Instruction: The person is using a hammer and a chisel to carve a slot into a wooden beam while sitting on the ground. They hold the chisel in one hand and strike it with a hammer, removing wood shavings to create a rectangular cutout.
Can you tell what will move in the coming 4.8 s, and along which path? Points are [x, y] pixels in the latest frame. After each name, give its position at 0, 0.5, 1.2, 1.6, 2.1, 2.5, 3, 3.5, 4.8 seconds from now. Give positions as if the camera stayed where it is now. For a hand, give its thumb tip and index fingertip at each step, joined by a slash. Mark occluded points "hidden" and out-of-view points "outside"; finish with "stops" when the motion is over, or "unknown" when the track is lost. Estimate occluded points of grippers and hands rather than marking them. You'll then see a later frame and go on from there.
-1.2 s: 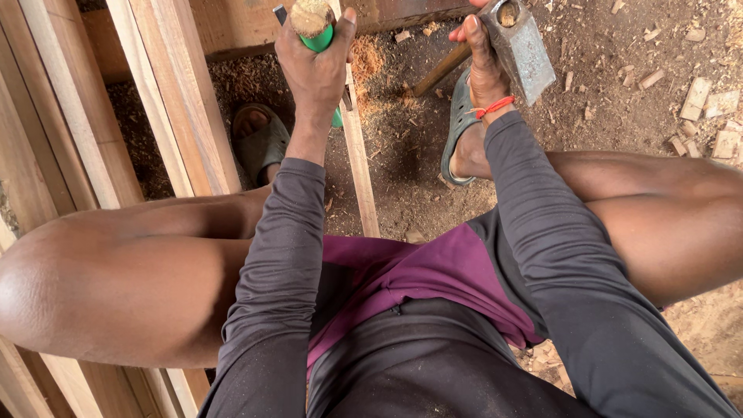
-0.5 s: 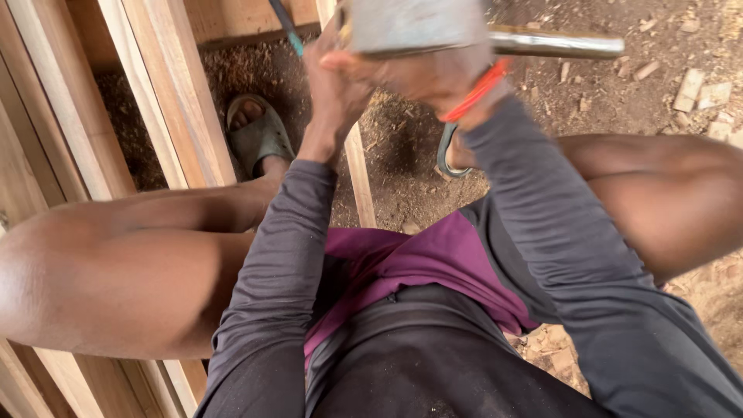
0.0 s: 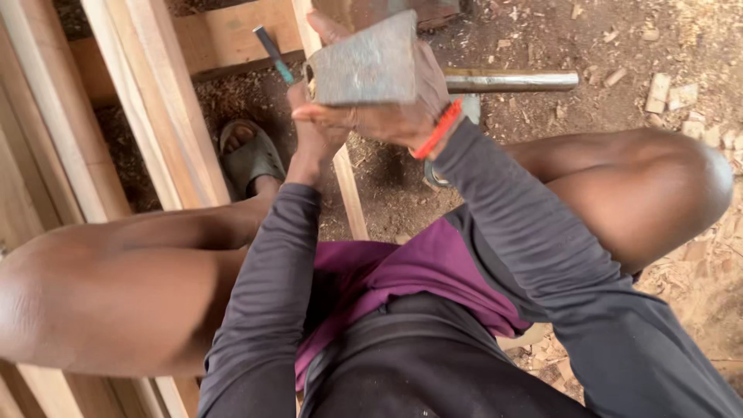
steel adze-style hammer with metal handle: [383, 72] [404, 59] [395, 81] [443, 60] [446, 36] [446, 37] [393, 62] [376, 62] [460, 34]
chisel with wood-topped green handle: hidden hidden [313, 86] [316, 58] [311, 52] [314, 71] hidden hidden [324, 54]
left hand: [355, 93]/[337, 80] [346, 90]/[333, 80] [344, 91]/[332, 82] [352, 40]/[335, 55] [344, 33]/[326, 48] [347, 50]/[335, 64] [358, 98]/[349, 101] [351, 89]/[345, 86] [355, 39]/[342, 43]
right hand: [306, 118]/[318, 43] [308, 134]/[319, 39] [323, 130]/[333, 45] [357, 100]/outside [368, 71]/outside [360, 83]/outside [318, 106]/[317, 0] [311, 108]/[317, 20] [361, 77]/outside

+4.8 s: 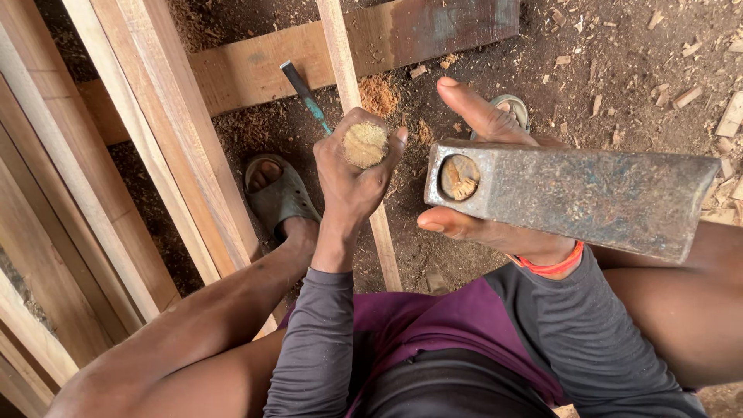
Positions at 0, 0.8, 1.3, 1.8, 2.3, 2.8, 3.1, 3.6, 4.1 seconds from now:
steel adze-style hammer with metal handle: [560, 195] [532, 204] [466, 200] [469, 166] [431, 178] [523, 195] [521, 185] [532, 227] [458, 193]
chisel with wood-topped green handle: [365, 149] [372, 158] [366, 159] [362, 160] [358, 161] [359, 146] [354, 152] [360, 164] hidden
left hand: [403, 130]/[387, 134] [406, 145]/[394, 141] [399, 172]/[383, 164] [383, 158]/[374, 143] [387, 161]/[378, 144] [403, 134]/[380, 138] [396, 137]/[379, 142] [401, 155]/[385, 152] [392, 180]/[385, 164]
right hand: [420, 221]/[460, 95] [386, 230]/[411, 111] [364, 240]/[385, 123] [359, 250]/[370, 139] [375, 226]/[386, 144] [416, 217]/[437, 130] [411, 213]/[438, 103] [375, 250]/[399, 101] [370, 235]/[379, 135]

